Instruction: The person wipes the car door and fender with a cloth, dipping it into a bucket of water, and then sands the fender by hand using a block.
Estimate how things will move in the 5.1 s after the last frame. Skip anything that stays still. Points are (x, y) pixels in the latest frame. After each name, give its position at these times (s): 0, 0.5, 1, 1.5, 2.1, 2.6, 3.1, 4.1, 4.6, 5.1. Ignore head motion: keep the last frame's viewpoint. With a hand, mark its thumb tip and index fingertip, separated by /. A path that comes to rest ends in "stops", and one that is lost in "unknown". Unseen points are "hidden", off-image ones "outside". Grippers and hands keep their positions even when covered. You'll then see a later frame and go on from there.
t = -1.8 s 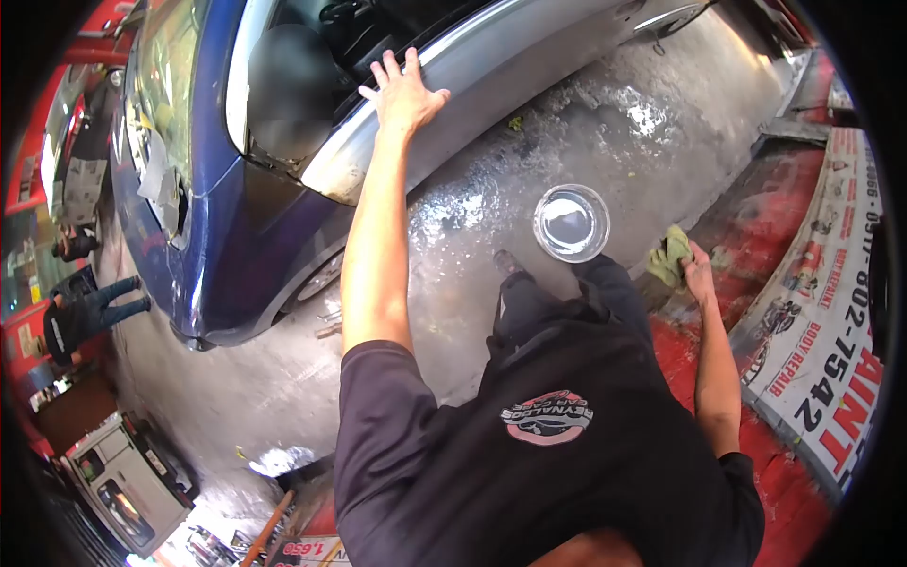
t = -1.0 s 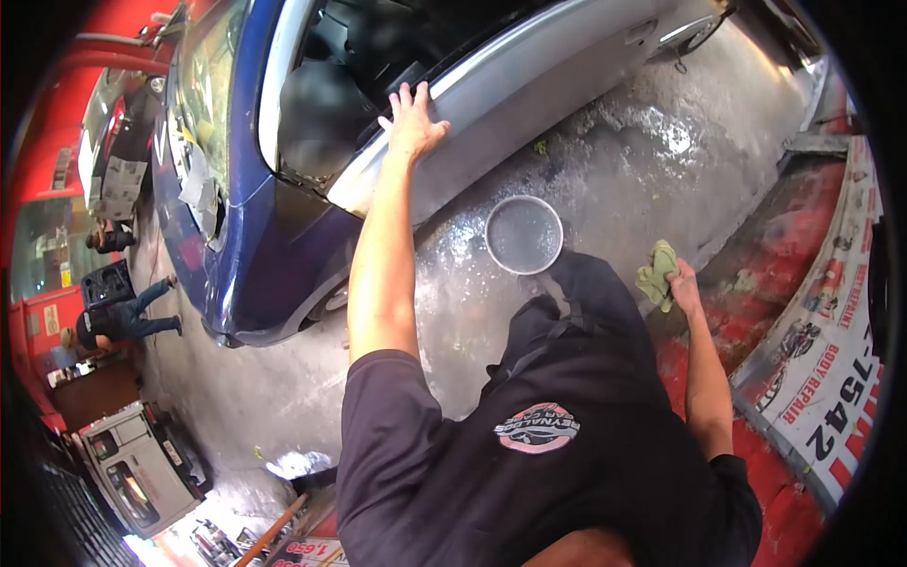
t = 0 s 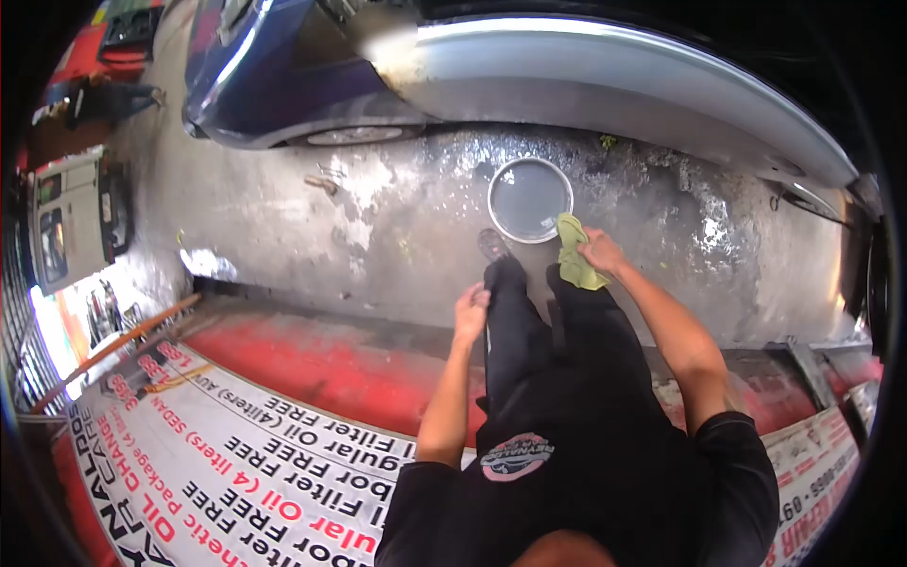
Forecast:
green cloth: (577, 254) (514, 214) (549, 238) hidden hidden hidden hidden hidden hidden hidden
black sanding block: hidden hidden hidden hidden hidden (545, 211) (537, 214) (514, 219) (509, 213) (506, 212)
olive sandpaper piece: hidden hidden hidden hidden hidden (567, 211) (561, 208) (550, 201) (519, 217) (516, 212)
left hand: (485, 293)/(483, 284) (542, 247)/(541, 244) (529, 233)/(533, 235) (531, 229)/(534, 229) (533, 229)/(537, 228) (533, 223)/(529, 221) (525, 217)/(518, 216) (515, 222)/(512, 222) (515, 214)/(513, 215) (516, 214)/(510, 212)
right hand: (578, 245)/(577, 229) (527, 211)/(522, 206) (554, 217)/(556, 215) (560, 219)/(563, 218) (553, 216)/(558, 213) (540, 208)/(546, 215) (540, 208)/(539, 215) (544, 195)/(541, 194) (520, 214)/(511, 206) (535, 205)/(524, 189)

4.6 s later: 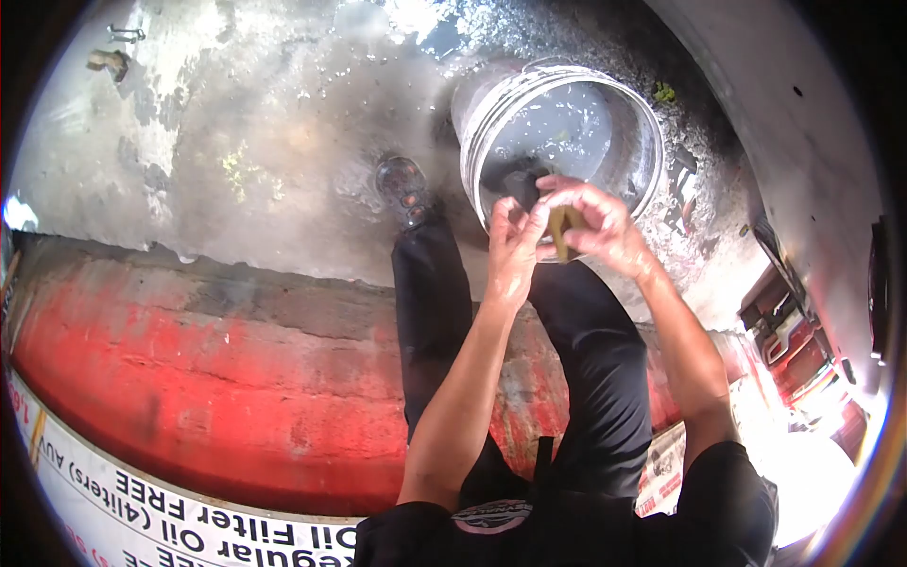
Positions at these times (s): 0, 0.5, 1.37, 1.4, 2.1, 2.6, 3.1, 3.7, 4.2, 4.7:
olive sandpaper piece: (558, 234) (542, 205) hidden hidden hidden hidden hidden hidden hidden hidden
olive sandpaper piece: (575, 223) (577, 176) (694, 432) (694, 432) hidden hidden hidden hidden hidden hidden
dark grey sandpaper sheet: hidden hidden hidden hidden hidden hidden hidden hidden (693, 338) (523, 187)
left hand: (541, 211)/(525, 201) (547, 216)/(521, 192) (340, 417)/(306, 369) (329, 435)/(291, 387) unknown
right hand: (570, 235)/(553, 202) (606, 220)/(601, 169) (700, 467)/(717, 431) (704, 478)/(721, 445) (701, 472)/(723, 440) (662, 515)/(676, 489) unknown

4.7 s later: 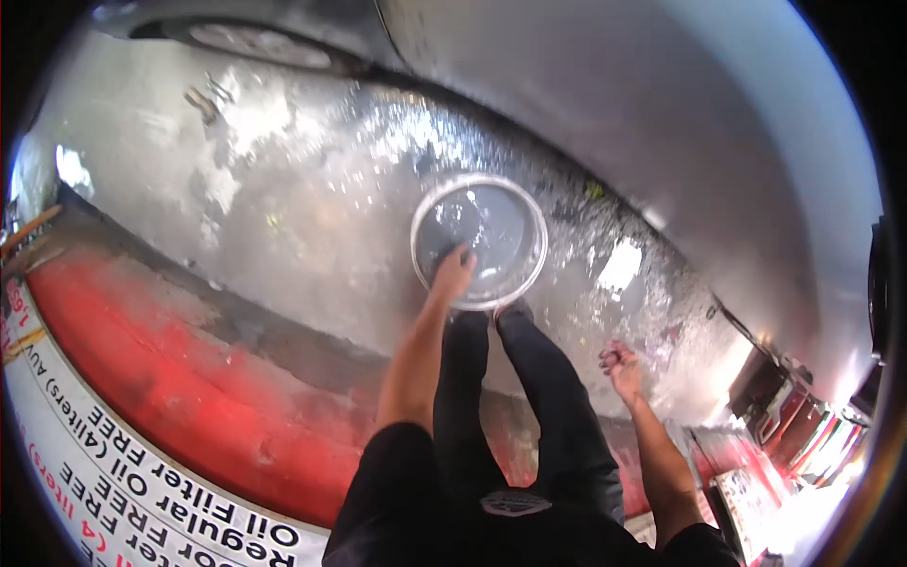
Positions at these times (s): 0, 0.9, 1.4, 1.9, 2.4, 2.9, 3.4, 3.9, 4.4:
dark grey sandpaper sheet: (451, 255) (468, 306) (551, 294) hidden hidden hidden hidden hidden hidden
left hand: (476, 256)/(464, 243) (448, 312)/(441, 274) (609, 336)/(547, 265) unknown
right hand: (607, 355)/(605, 343) (704, 503)/(683, 493) (819, 466)/(798, 467) unknown

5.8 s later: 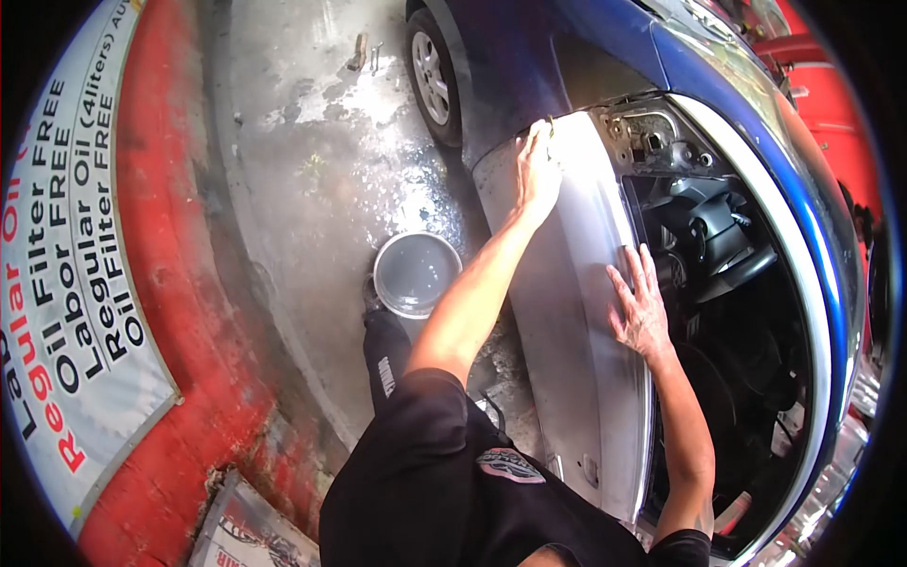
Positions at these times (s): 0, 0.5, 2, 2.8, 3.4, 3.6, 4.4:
dark grey sandpaper sheet: (544, 132) (562, 125) (550, 129) (538, 131) (557, 141) (536, 137) (534, 139)
left hand: (558, 159)/(553, 131) (570, 140)/(568, 117) (574, 144)/(571, 128) (551, 144)/(549, 130) (563, 157)/(553, 129) (559, 154)/(543, 125) (575, 159)/(548, 129)

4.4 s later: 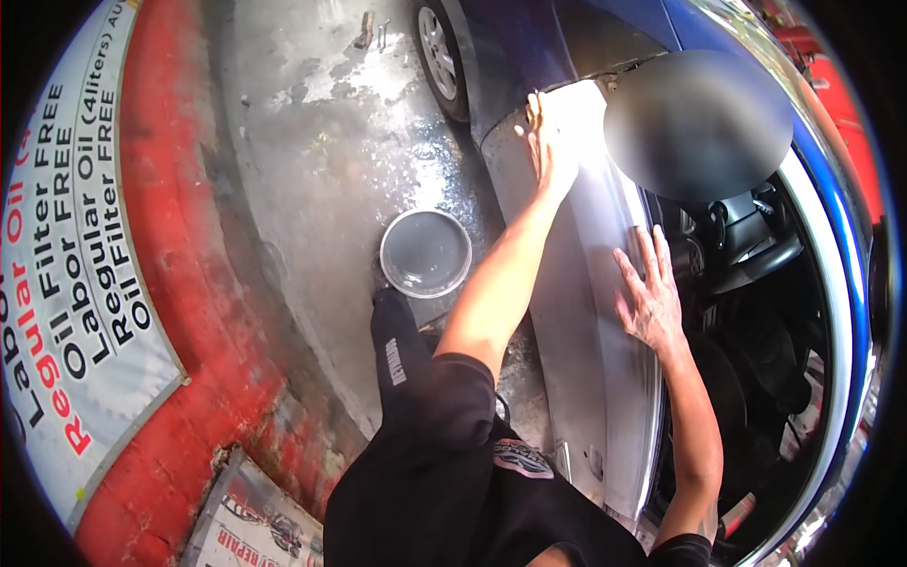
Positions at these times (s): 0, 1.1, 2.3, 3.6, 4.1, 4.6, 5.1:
dark grey sandpaper sheet: (537, 109) (533, 114) (520, 121) (550, 110) (528, 110) (553, 112) (538, 112)
left hand: (582, 131)/(552, 99) (563, 115)/(561, 108) (524, 109)/(534, 115) (592, 125)/(583, 101) (550, 122)/(553, 111) (588, 125)/(582, 106) (570, 127)/(565, 106)

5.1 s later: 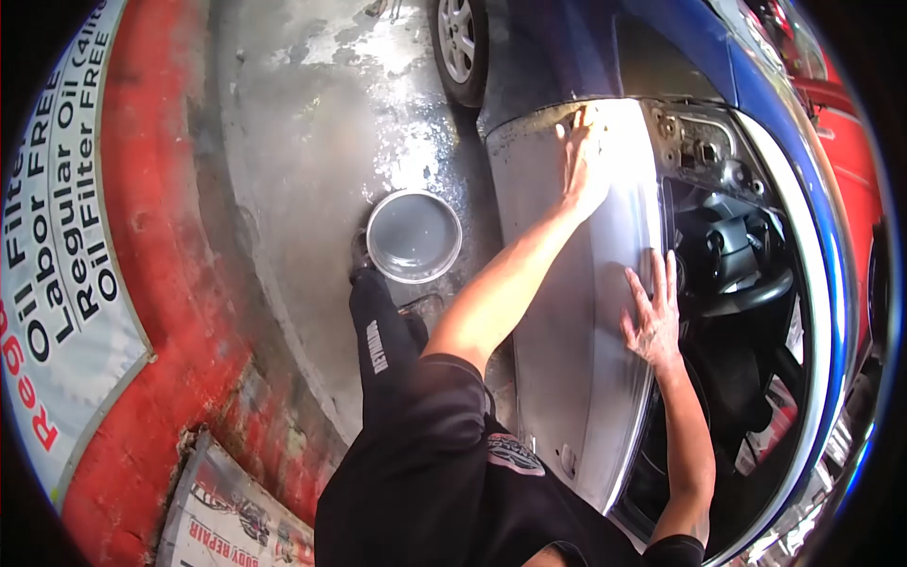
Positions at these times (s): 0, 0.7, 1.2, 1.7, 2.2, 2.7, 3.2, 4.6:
dark grey sandpaper sheet: (580, 120) (606, 137) (616, 114) (616, 111) (580, 118) (544, 122) (558, 126) (565, 139)
left hand: (611, 143)/(608, 120) (640, 162)/(635, 125) (644, 148)/(638, 112) (644, 135)/(628, 107) (609, 146)/(606, 119) (566, 127)/(562, 121) (566, 136)/(559, 119) (586, 154)/(578, 128)

